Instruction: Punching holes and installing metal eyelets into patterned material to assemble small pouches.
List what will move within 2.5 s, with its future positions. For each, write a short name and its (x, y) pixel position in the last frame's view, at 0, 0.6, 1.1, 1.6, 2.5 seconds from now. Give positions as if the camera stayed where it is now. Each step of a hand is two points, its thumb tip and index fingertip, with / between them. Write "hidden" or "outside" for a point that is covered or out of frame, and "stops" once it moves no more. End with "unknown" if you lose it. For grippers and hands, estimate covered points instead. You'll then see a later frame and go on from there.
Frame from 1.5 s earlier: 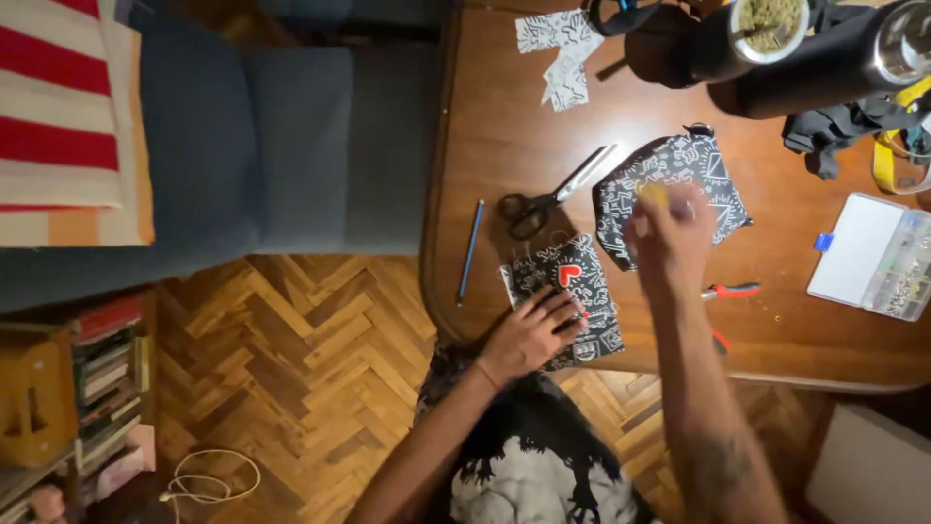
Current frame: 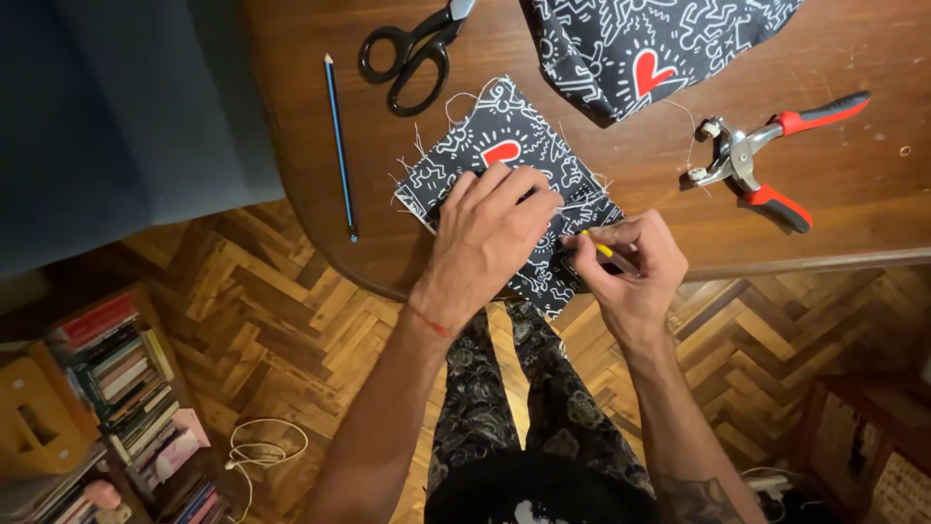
square black-and-white patterned fabric piece with red heart: (506, 194) (517, 206) (537, 264) (555, 398) outside
small yellow-handled seam ripper: (605, 252) (658, 310) (714, 367) outside hidden
left hand: (553, 207)/(553, 207) (508, 356)/(560, 238) (526, 313)/(520, 356) (513, 459)/(548, 408) outside
right hand: (580, 232)/(597, 232) (671, 305)/(681, 313) (717, 372)/(727, 367) outside unknown

